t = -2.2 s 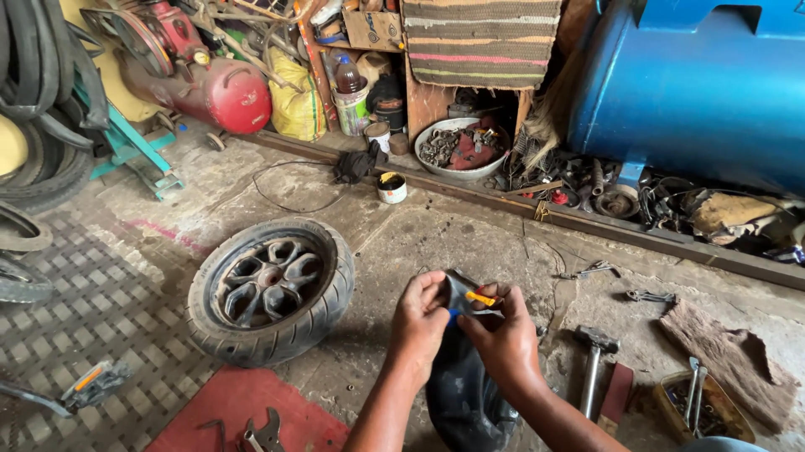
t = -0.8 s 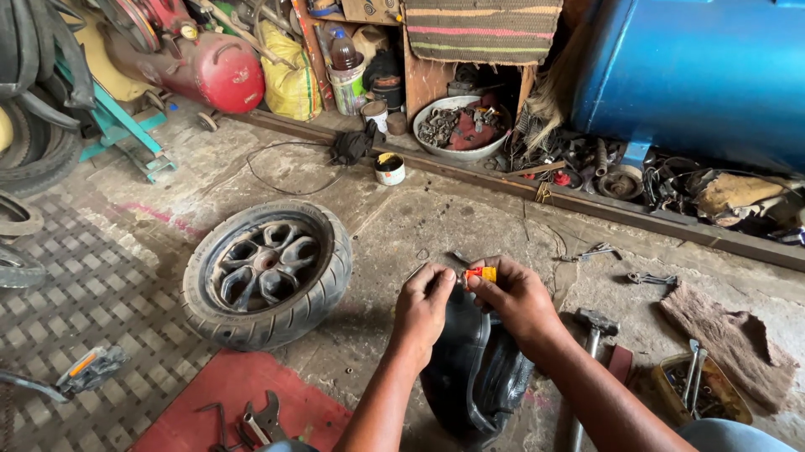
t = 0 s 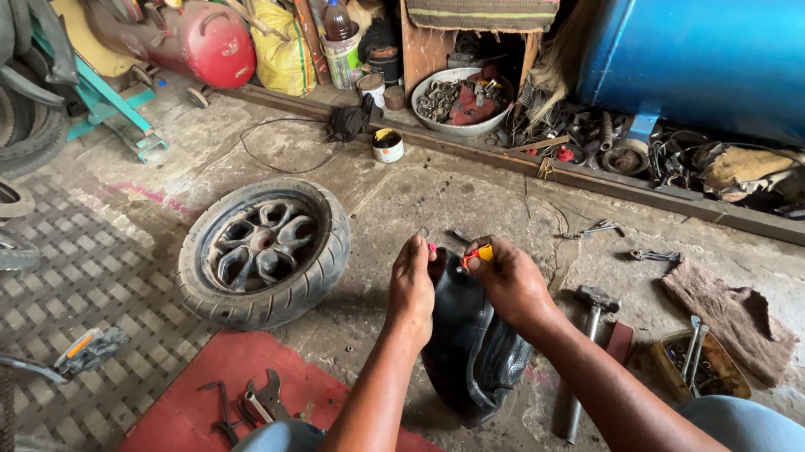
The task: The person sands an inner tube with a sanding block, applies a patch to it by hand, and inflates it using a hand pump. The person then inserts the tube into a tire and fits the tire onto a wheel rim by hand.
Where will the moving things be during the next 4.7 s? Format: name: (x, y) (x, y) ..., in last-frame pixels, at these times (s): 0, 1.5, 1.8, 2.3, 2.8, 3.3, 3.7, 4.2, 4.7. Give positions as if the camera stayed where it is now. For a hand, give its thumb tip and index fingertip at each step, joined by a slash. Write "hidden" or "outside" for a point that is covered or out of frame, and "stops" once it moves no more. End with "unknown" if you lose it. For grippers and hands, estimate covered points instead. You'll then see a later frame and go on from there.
yellow and red glue tube: (478, 255) (483, 258) (493, 249) (495, 243) (498, 241) (499, 242) (496, 243) stops
left hand: (416, 239)/(434, 255) (422, 239)/(441, 254) (434, 237)/(452, 253) (470, 248)/(469, 251) (471, 251)/(471, 252) (475, 250)/(475, 248) (472, 247)/(470, 254) (469, 255)/(470, 252) (464, 247)/(469, 254)
right hand: (469, 261)/(471, 264) (476, 260)/(474, 252) (483, 251)/(483, 241) (485, 245)/(486, 243) (488, 243)/(487, 247) (488, 245)/(488, 246) (487, 245)/(485, 246) (488, 242)/(486, 243) (482, 248)/(484, 252)

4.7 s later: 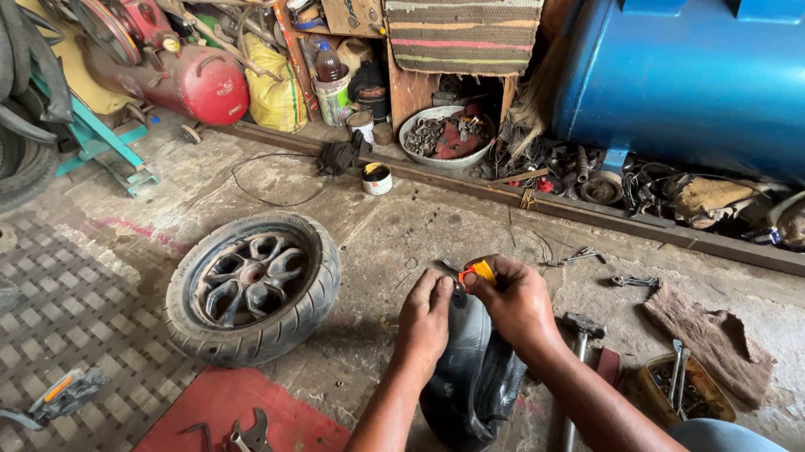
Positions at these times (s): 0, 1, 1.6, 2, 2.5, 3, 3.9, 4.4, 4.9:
black rubber inner tube: (470, 370) (468, 368) (460, 346) (443, 302) (448, 308) (468, 318) (471, 329) (452, 327) (486, 285)
yellow and red glue tube: (477, 272) (555, 252) hidden hidden hidden hidden hidden hidden (551, 346)
left hand: (449, 279)/(455, 285) (448, 306)/(430, 285) (432, 302)/(442, 273) (437, 290)/(435, 244) (443, 293)/(444, 248) (448, 294)/(449, 247) (450, 297)/(458, 256) (433, 287)/(429, 255) (360, 259)/(386, 251)
right hand: (467, 279)/(469, 283) (548, 257)/(549, 246) (475, 300)/(470, 260) (451, 317)/(444, 257) (461, 309)/(444, 259) (481, 295)/(455, 258) (483, 297)/(458, 269) (486, 272)/(489, 253) (499, 254)/(538, 200)

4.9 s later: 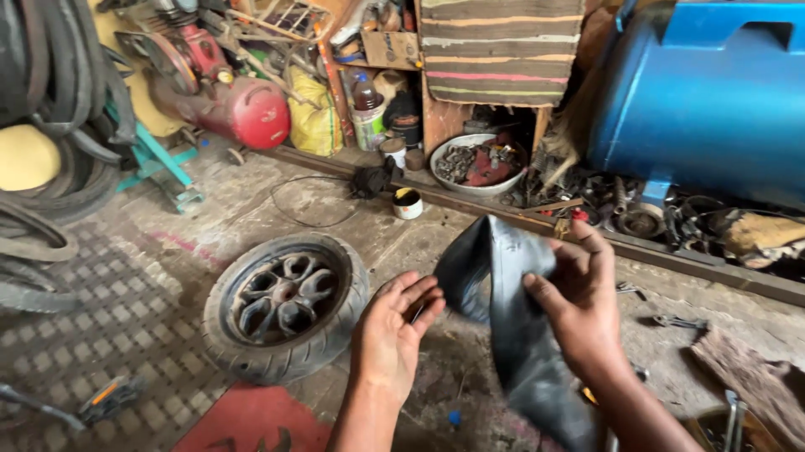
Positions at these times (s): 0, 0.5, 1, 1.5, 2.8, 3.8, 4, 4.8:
black rubber inner tube: (518, 314) (551, 348) (551, 348) (551, 348) (551, 348) (497, 361) (531, 351) (358, 361)
small round rubber patch: hidden (454, 319) (474, 313) (484, 312) (487, 301) (528, 275) (543, 267) outside
blue patch backing film: hidden (454, 320) (474, 313) (484, 313) (466, 296) (279, 294) stops
left hand: (391, 284)/(416, 276) (407, 290)/(453, 263) (469, 305)/(468, 302) (481, 305)/(477, 304) (447, 295)/(457, 308) (396, 350)/(421, 365) (445, 323)/(472, 323) (360, 324)/(337, 282)
right hand: (528, 282)/(568, 229) (472, 321)/(477, 284) (498, 308)/(506, 273) (504, 307)/(514, 284) (516, 299)/(531, 279) (543, 278)/(540, 275) (563, 271)/(560, 263) outside/(397, 345)

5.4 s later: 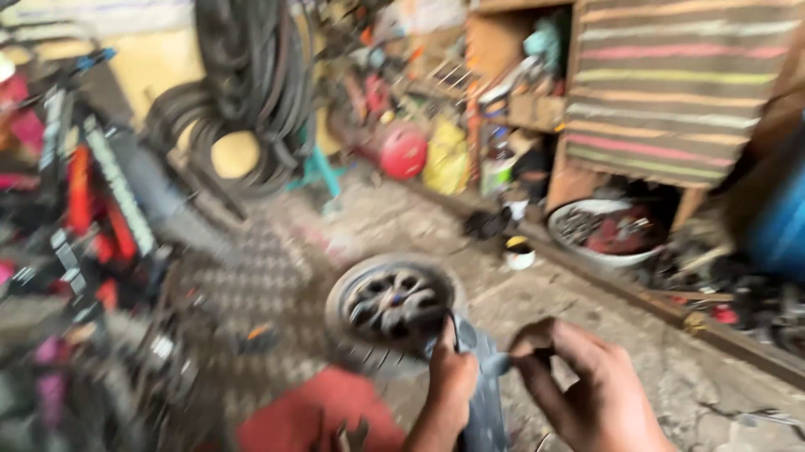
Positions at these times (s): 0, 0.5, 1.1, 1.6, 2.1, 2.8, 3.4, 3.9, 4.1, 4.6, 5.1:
black rubber inner tube: (481, 383) (553, 354) (559, 373) (568, 377) (562, 374) (558, 383) (554, 394) (552, 386) (553, 388) stops
small round rubber patch: (496, 364) (662, 363) (585, 340) (588, 335) (625, 328) (597, 335) (612, 323) (579, 338) (572, 339) (570, 339) (561, 342)
left hand: (466, 355)/(453, 312) (532, 339)/(524, 291) (528, 368)/(533, 327) (539, 362)/(546, 317) (542, 351)/(549, 300) (539, 352)/(545, 302) (537, 358)/(546, 308) (540, 356)/(548, 307) stops
right hand: (526, 367)/(523, 356) (681, 368)/(674, 353) (606, 367)/(599, 356) (608, 355)/(603, 348) (637, 337)/(633, 334) (610, 344)/(606, 341) (621, 337)/(618, 331) (594, 349)/(590, 341) (590, 349)/(585, 340) (586, 348)/(579, 335) (579, 353)/(572, 335)

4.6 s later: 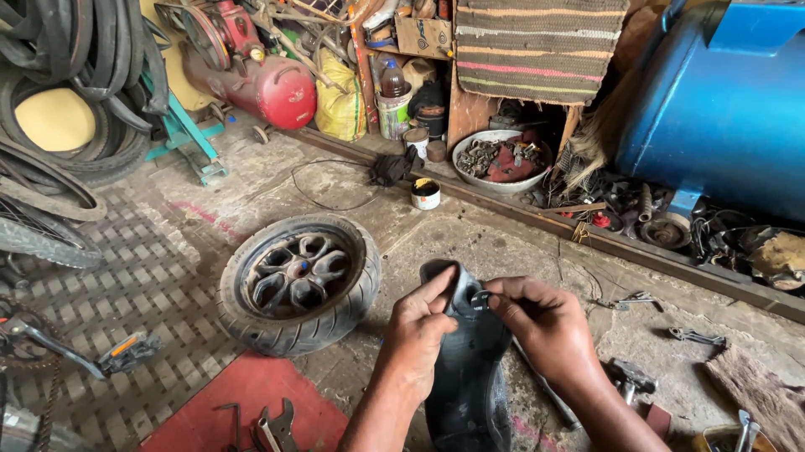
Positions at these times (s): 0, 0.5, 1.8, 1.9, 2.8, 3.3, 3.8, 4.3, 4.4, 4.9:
black rubber inner tube: (465, 364) (468, 367) (463, 383) (460, 380) (458, 365) (460, 379) (461, 393) (466, 366) (470, 364) (477, 362)
small round rubber patch: (479, 299) (471, 305) hidden hidden hidden hidden (444, 305) hidden hidden hidden
left hand: (455, 325)/(455, 269) (457, 328)/(457, 272) (459, 310)/(454, 298) (452, 305)/(445, 303) (438, 291)/(429, 295) (442, 294)/(438, 300) (444, 305)/(440, 302) stops
right hand: (495, 306)/(488, 293) (490, 312)/(480, 295) (513, 297)/(504, 287) (502, 302)/(495, 290) (493, 305)/(483, 290) (478, 315)/(473, 295) (466, 336)/(463, 303) (639, 246)/(620, 204) (668, 251)/(660, 197) outside/(771, 164)

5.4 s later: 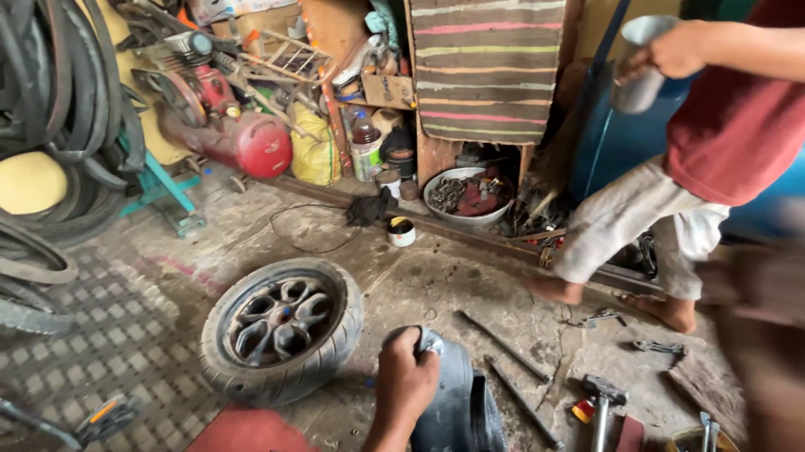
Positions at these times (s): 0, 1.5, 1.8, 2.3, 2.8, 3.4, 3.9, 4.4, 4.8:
black rubber inner tube: (453, 402) (433, 420) (433, 418) (444, 407) (445, 411) (440, 416) (440, 425) outside (284, 447)
small round rubber patch: (433, 344) hidden hidden hidden hidden hidden (411, 344) (329, 373) hidden
left hand: (427, 349)/(423, 348) (419, 344)/(417, 342) (419, 345)/(420, 342) (424, 350)/(419, 346) (426, 349)/(423, 342) (428, 348)/(428, 352) (399, 331)/(404, 334) (315, 353)/(315, 349) (239, 369)/(236, 377)
right hand: (656, 296)/(649, 284) (442, 383)/(425, 337) (442, 374)/(432, 348) (594, 275)/(576, 245) (451, 362)/(443, 332) (446, 365)/(438, 347) (463, 356)/(476, 356) (368, 301)/(329, 318) (304, 288)/(279, 282)

